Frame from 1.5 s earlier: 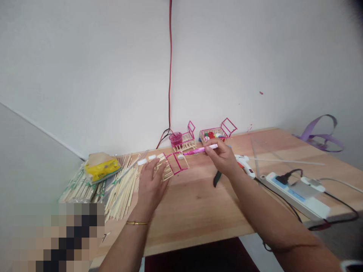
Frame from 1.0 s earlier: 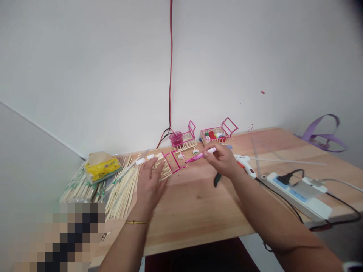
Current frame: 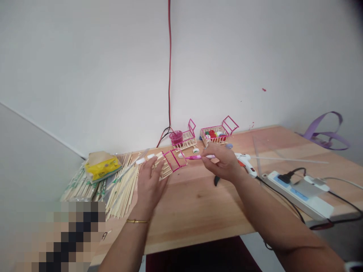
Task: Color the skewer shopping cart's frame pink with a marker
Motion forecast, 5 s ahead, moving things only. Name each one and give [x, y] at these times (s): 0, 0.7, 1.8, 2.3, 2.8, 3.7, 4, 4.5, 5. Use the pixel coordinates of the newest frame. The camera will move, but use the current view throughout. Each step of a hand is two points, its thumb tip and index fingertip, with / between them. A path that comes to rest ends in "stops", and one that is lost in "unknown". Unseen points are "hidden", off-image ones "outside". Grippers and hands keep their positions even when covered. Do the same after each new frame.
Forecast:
skewer shopping cart with pink trim: [164, 164] [165, 165] [163, 164] [163, 164] [163, 164] [166, 166] [171, 169] stops
pink marker: [200, 157] [200, 157] [201, 159] [201, 158] [200, 160] [206, 156] [208, 153] stops
left hand: [165, 174]/[164, 162] [166, 174]/[165, 162] [165, 172]/[162, 160] [165, 172]/[162, 160] [165, 172]/[161, 160] [168, 175]/[164, 161] [172, 179]/[169, 163] stops
right hand: [203, 157]/[203, 160] [202, 158]/[200, 159] [204, 158]/[204, 162] [204, 157]/[204, 160] [203, 160]/[202, 163] [210, 152]/[210, 154] [212, 149]/[213, 150] stops

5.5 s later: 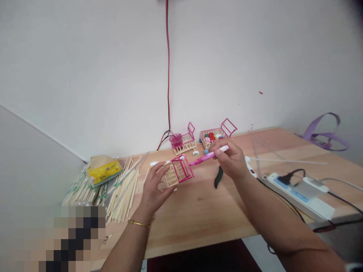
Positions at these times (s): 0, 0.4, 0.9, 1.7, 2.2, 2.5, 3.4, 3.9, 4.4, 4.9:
skewer shopping cart with pink trim: [173, 172] [172, 172] [172, 172] [172, 171] [169, 169] [169, 169] [170, 165] [175, 202] [181, 202] [187, 205]
pink marker: [209, 156] [210, 151] [208, 151] [209, 152] [201, 158] [199, 161] [209, 148] [206, 151] [201, 157] [195, 162]
left hand: [173, 183]/[170, 166] [173, 182]/[170, 167] [173, 182]/[171, 168] [173, 181]/[171, 168] [169, 178]/[169, 167] [169, 178]/[170, 166] [163, 176]/[155, 160] [159, 184]/[175, 181] [163, 189]/[176, 179] [169, 191]/[180, 180]
right hand: [214, 151]/[213, 152] [216, 148]/[214, 148] [213, 150]/[212, 148] [214, 149]/[213, 149] [205, 160]/[204, 161] [201, 164]/[199, 165] [212, 150]/[211, 147] [212, 152]/[209, 148] [206, 160]/[204, 157] [202, 166]/[200, 163]

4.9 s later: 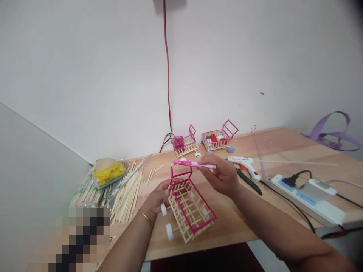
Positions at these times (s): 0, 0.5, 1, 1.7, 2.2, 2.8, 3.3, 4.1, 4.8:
pink marker: [195, 164] [196, 164] [199, 164] [200, 163] [199, 164] [200, 167] [199, 166] [207, 162] [211, 163]
right hand: [201, 168]/[199, 165] [203, 169]/[200, 167] [204, 167]/[203, 165] [206, 164]/[203, 163] [204, 166]/[203, 164] [204, 170]/[202, 168] [204, 168]/[202, 167] [211, 159]/[210, 161] [213, 158]/[214, 160]

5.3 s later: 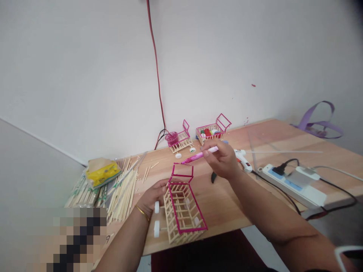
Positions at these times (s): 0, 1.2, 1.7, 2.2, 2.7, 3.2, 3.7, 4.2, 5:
pink marker: [200, 155] [203, 154] [203, 157] [197, 159] [197, 161] [198, 160] [199, 161] [196, 161] [198, 160]
right hand: [204, 151]/[203, 152] [206, 148]/[207, 150] [205, 150]/[205, 152] [200, 158]/[199, 159] [201, 162]/[199, 163] stops

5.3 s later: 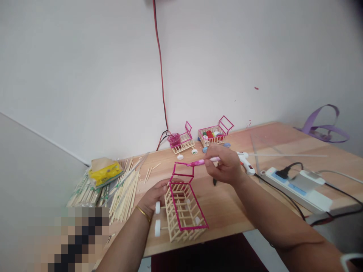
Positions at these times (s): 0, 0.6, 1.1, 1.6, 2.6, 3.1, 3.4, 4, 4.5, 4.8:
skewer shopping cart with pink trim: [183, 207] [173, 206] [172, 212] [171, 211] [172, 215] [174, 215] [176, 216] [170, 214] stops
pink marker: [203, 162] [207, 156] [206, 156] [208, 155] [205, 155] [204, 156] [202, 157] [208, 156] stops
right hand: [206, 160]/[206, 163] [210, 153]/[210, 154] [210, 149]/[210, 151] [212, 149]/[212, 151] [210, 148]/[210, 151] [208, 149]/[207, 152] [206, 151]/[205, 153] [211, 148]/[211, 151] stops

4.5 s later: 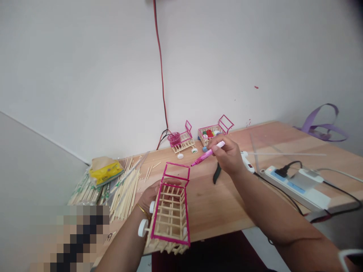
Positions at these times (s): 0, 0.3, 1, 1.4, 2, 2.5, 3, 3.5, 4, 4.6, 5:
skewer shopping cart with pink trim: [168, 212] [168, 212] [170, 212] [173, 215] [179, 192] [184, 180] [183, 178] [184, 178] [182, 178] [184, 180] [185, 182]
pink marker: [208, 153] [207, 155] [207, 154] [206, 155] [207, 149] [201, 147] [198, 147] [198, 147] [200, 152] [198, 153] [197, 154]
left hand: [163, 188]/[177, 181] [162, 189]/[177, 180] [163, 188]/[177, 182] [163, 190]/[177, 182] [162, 183]/[173, 171] [174, 185]/[171, 166] [175, 185]/[170, 166] [177, 186]/[173, 166] [176, 185]/[172, 166] stops
right hand: [211, 146]/[211, 148] [210, 147]/[210, 149] [211, 147]/[210, 149] [208, 148]/[208, 150] [212, 144]/[211, 146] [207, 145]/[206, 144] [205, 145]/[203, 144] [205, 146]/[203, 144] [207, 149]/[204, 149] [206, 151]/[202, 149] [203, 151]/[201, 150]

